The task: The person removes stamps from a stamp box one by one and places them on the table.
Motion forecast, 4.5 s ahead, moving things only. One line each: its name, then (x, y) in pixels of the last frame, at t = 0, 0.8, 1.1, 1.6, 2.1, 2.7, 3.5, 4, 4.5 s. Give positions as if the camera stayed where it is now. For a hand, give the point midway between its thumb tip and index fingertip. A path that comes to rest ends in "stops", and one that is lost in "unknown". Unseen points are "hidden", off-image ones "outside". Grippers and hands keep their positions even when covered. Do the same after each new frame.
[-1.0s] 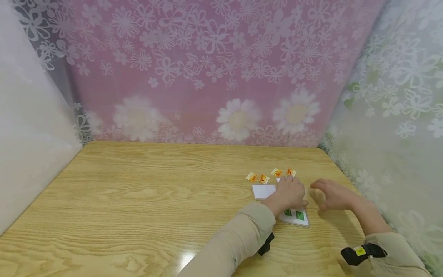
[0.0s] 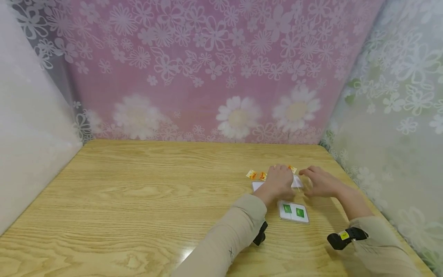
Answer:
clear plastic box lid: (305, 183) (293, 181) (290, 181) stops
right hand: (306, 183) (298, 181) stops

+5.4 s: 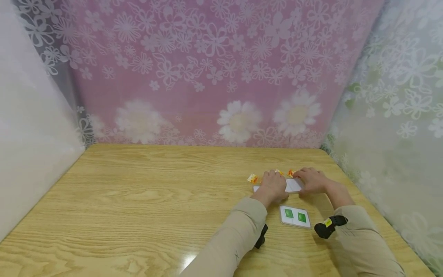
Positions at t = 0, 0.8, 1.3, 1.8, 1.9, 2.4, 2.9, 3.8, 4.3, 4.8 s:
left hand: (289, 189) (288, 190) (287, 182) (279, 177) (278, 178) (276, 190) (280, 212) (289, 222) stops
right hand: (299, 186) (299, 186) (299, 183) (298, 179) (299, 179) (302, 181) (301, 200) (299, 217) stops

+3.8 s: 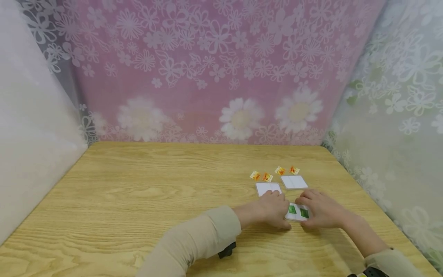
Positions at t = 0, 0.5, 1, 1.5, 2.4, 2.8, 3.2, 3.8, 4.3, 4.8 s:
clear plastic box lid: (298, 212) (297, 213) (297, 213) (297, 212) (298, 212) (297, 209) (298, 209) (309, 204) (323, 206) (329, 209)
right hand: (302, 213) (302, 214) (298, 214) (299, 214) (299, 213) (299, 212) (299, 212) (314, 203) (326, 206) (324, 209)

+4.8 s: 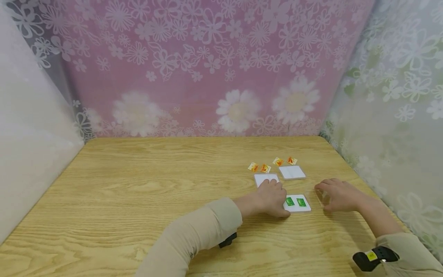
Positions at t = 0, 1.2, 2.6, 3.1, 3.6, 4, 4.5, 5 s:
clear plastic box lid: (327, 199) (327, 214) (297, 228) stops
right hand: (321, 198) (329, 216) (301, 230) (296, 228) (301, 209) (305, 198) (303, 200) (303, 196)

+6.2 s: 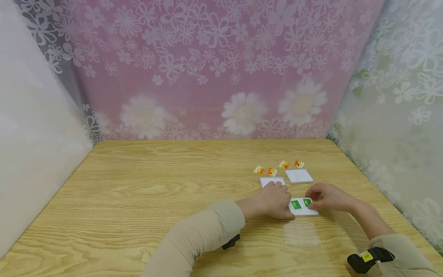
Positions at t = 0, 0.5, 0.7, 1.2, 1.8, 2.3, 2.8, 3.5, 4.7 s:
green stamp: (307, 202) (307, 201) (308, 201) (309, 200) (317, 192) (312, 191) (310, 193) (310, 193) hidden
right hand: (309, 202) (309, 200) (309, 199) (313, 196) (322, 188) (316, 188) (315, 190) (315, 189) (299, 199)

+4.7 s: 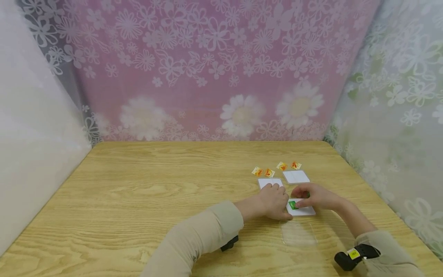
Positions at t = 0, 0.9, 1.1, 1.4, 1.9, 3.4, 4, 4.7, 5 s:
green stamp: (293, 205) (292, 202) (292, 202) (294, 202) (294, 199) (295, 190) stops
right hand: (296, 199) (295, 201) (295, 200) (297, 199) (300, 196) (304, 191) (304, 190) (307, 187) (309, 192)

